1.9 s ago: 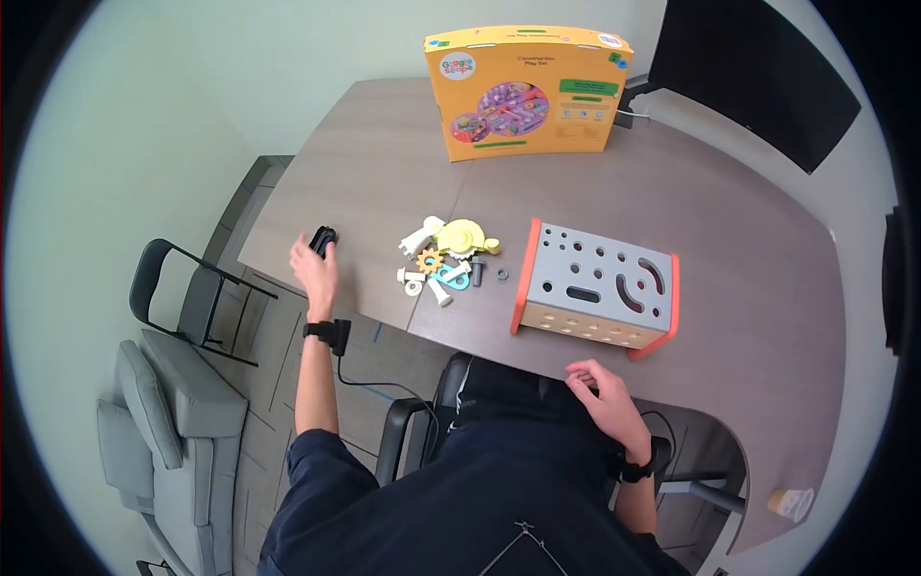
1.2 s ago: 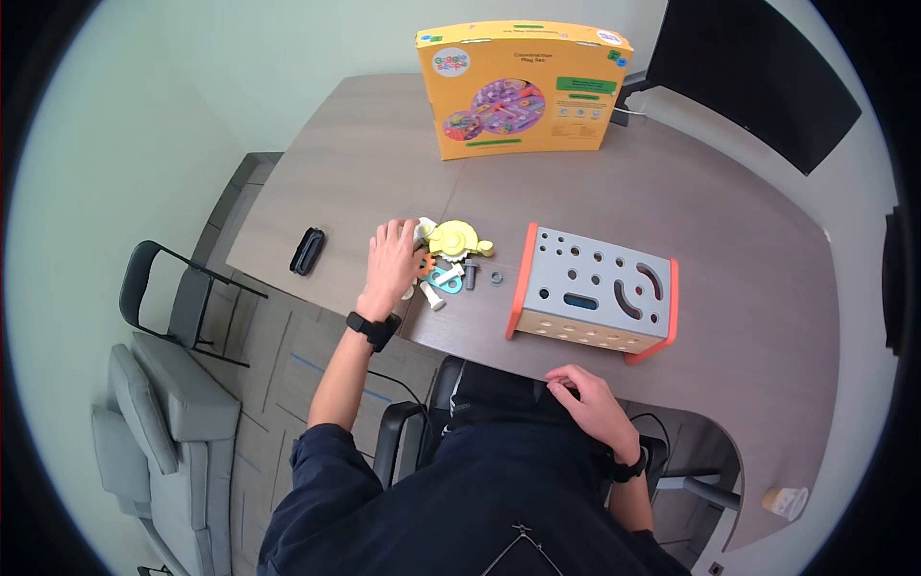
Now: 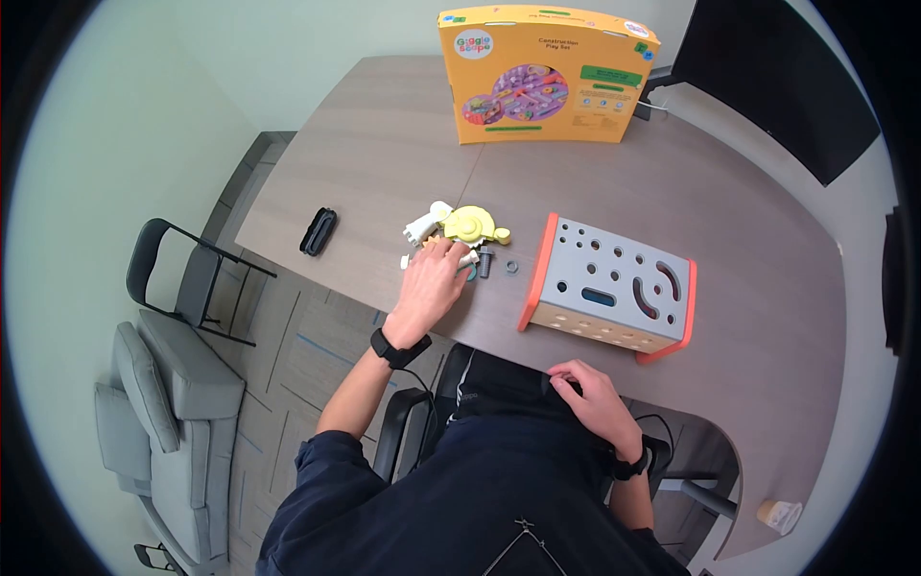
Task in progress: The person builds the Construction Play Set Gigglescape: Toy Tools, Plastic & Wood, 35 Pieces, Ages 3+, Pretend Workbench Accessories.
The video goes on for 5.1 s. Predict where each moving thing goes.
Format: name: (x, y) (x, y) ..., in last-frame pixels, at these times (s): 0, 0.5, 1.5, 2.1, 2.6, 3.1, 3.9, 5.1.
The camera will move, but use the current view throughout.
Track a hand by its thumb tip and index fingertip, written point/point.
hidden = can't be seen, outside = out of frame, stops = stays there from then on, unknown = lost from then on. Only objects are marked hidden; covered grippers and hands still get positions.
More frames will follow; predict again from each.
white toy bolt: (468, 259) (473, 258) (684, 315) (676, 315) (681, 309) (681, 310) (681, 316) (672, 315)
left hand: (467, 272)/(463, 252) (466, 268)/(463, 252) (683, 321)/(695, 280) (677, 330)/(703, 277) (680, 326)/(706, 266) (675, 326)/(676, 303) (669, 325)/(676, 296) (669, 320)/(692, 272)
right hand: (556, 382)/(554, 374) (573, 379)/(570, 371) (707, 328)/(696, 309) (684, 313)/(698, 303) (683, 317)/(693, 304) (683, 314)/(692, 308) (687, 321)/(688, 310) (690, 317)/(698, 306)

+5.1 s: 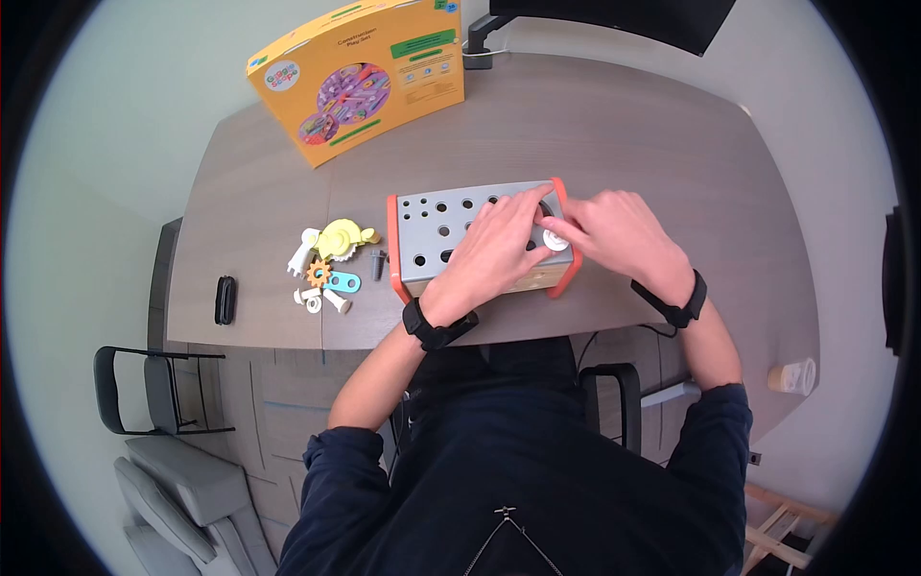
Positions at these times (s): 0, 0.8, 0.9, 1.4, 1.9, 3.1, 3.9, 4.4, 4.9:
white toy bolt: (305, 294) (305, 294) (305, 294) (305, 294) (305, 294) (305, 294) (305, 294) (306, 290) (287, 284)
left hand: (544, 246)/(548, 188) (557, 259)/(554, 186) (554, 256)/(552, 187) (550, 253)/(552, 193) (548, 252)/(549, 190) (529, 256)/(553, 195) (423, 259)/(427, 228) (300, 295)/(295, 290) (276, 286)/(280, 291)
right hand: (570, 232)/(576, 218) (548, 239)/(556, 226) (561, 237)/(572, 226) (572, 240)/(580, 229) (557, 232)/(571, 224) (548, 246)/(552, 225) (547, 252)/(556, 241) (476, 330)/(480, 330) (462, 342)/(463, 340)

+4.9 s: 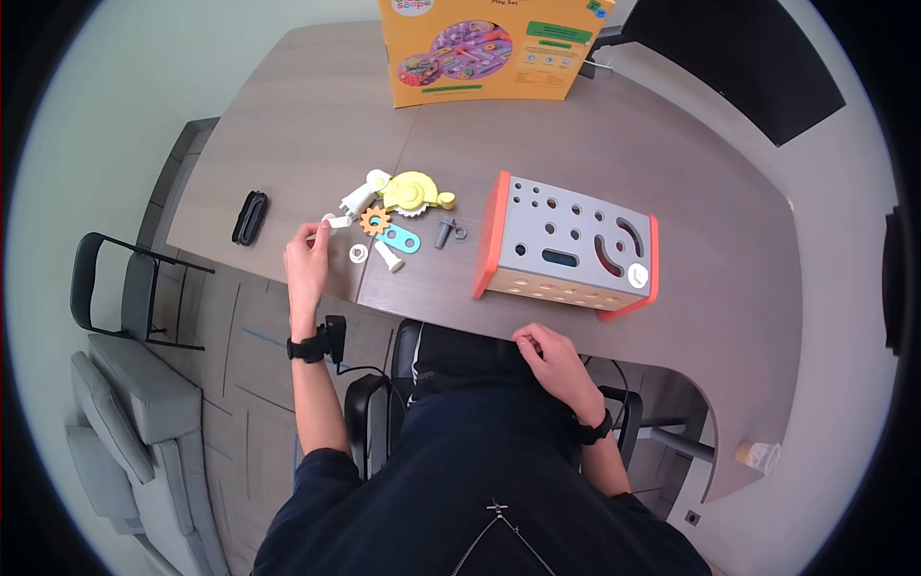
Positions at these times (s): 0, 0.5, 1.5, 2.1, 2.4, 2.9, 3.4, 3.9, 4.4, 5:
toy workbench with gray top and orange ends: (568, 246) (568, 246) (568, 246) (568, 246) (568, 246) (568, 246) (568, 246) (568, 246) (573, 238) (574, 275)
white toy bolt: (335, 222) (399, 246) (497, 315) (496, 315) (502, 315) (495, 310) (466, 213) (490, 201) (485, 236) (479, 272)
left hand: (324, 222)/(323, 228) (389, 246)/(383, 254) (497, 337)/(488, 323) (408, 281)/(412, 276) (440, 295)/(443, 287) (494, 334)/(489, 309) (463, 221)/(449, 213) (477, 197)/(482, 179) (487, 172)/(501, 162) (479, 253)/(491, 267)
right hand: (521, 341)/(519, 339) (505, 354)/(502, 348) (500, 334)/(499, 311) (499, 339)/(504, 319) (499, 339)/(509, 320) (483, 339)/(493, 316) (531, 338)/(530, 317) (604, 331)/(627, 319) (625, 311)/(632, 296) (660, 292)/(661, 264)

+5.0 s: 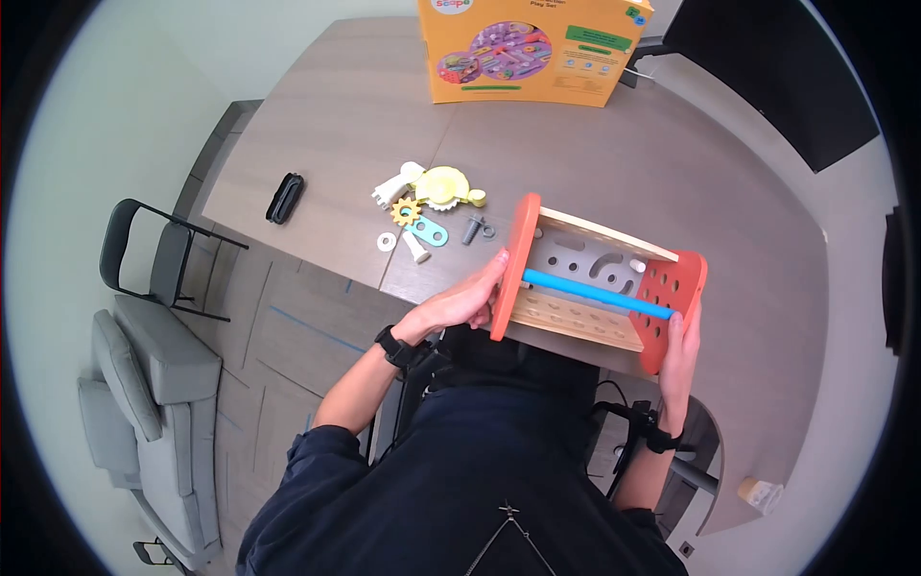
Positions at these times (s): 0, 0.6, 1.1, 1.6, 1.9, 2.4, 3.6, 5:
toy workbench with gray top and orange ends: (596, 284) (591, 268) (595, 267) stops
white toy bolt: (537, 232) (537, 232) (537, 232) (537, 232) (537, 232) (501, 270) stops
white toy nut: (386, 242) (386, 242) (385, 228) (441, 248) (479, 263) (548, 290) (530, 278) (529, 279)
left hand: (502, 252)/(515, 268) (441, 239)/(428, 222) (397, 234)/(384, 223) (549, 327)/(552, 305) (540, 335)/(544, 313) (485, 313)/(483, 268) (508, 304)/(495, 267) (507, 306)/(496, 267)
right hand: (679, 311)/(685, 282) (678, 277)/(673, 260) (691, 279)/(698, 258) (543, 317)/(550, 293) (543, 329)/(537, 306) (553, 300)/(557, 281) (529, 284)/(529, 277) (527, 277)/(530, 279)

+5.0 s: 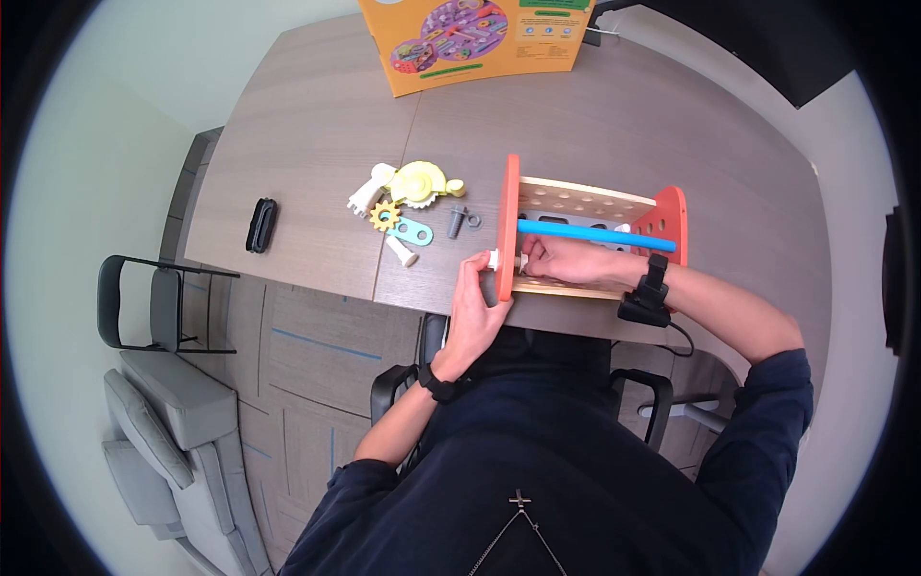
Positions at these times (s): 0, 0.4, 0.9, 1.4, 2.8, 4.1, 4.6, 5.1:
right hand: (521, 261)/(525, 262) (522, 260)/(529, 262) (521, 262)/(523, 260) (519, 272)/(522, 261) (516, 263)/(520, 262) (512, 262)/(510, 263) stops

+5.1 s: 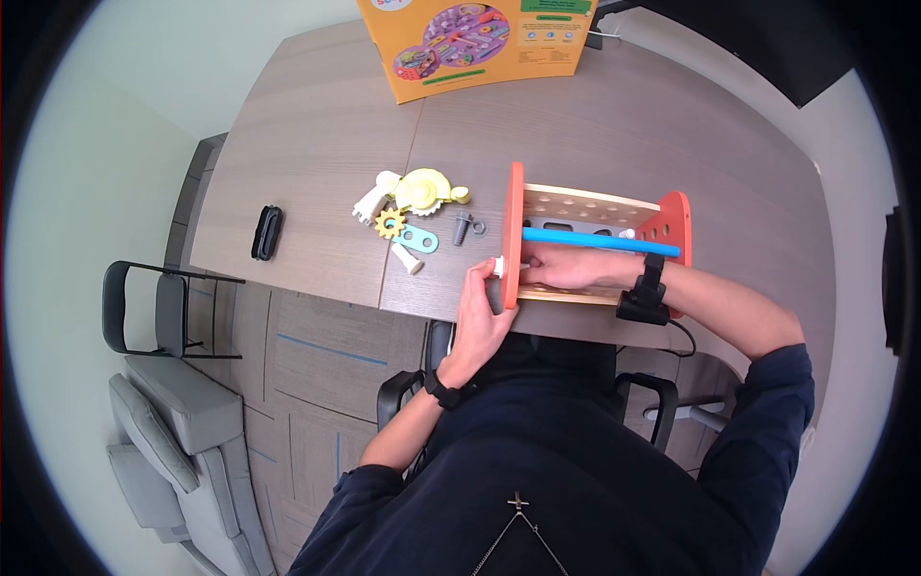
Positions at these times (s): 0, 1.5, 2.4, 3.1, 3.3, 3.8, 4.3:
toy workbench with gray top and orange ends: (596, 242) (596, 242) (599, 249) (634, 226) (624, 242) (607, 224) (596, 220)
white toy bolt: (499, 266) (499, 267) (508, 177) stops
left hand: (510, 300)/(492, 264) (510, 300)/(492, 266) (489, 259)/(498, 239) (486, 218)/(502, 185) (528, 248)/(514, 189) (523, 269)/(510, 209) (467, 267)/(471, 230)
right hand: (515, 280)/(509, 267) (510, 268)/(504, 272) (700, 268)/(678, 263) (751, 267)/(716, 234) (716, 277)/(703, 241) (655, 285)/(678, 234) (655, 287)/(681, 249)

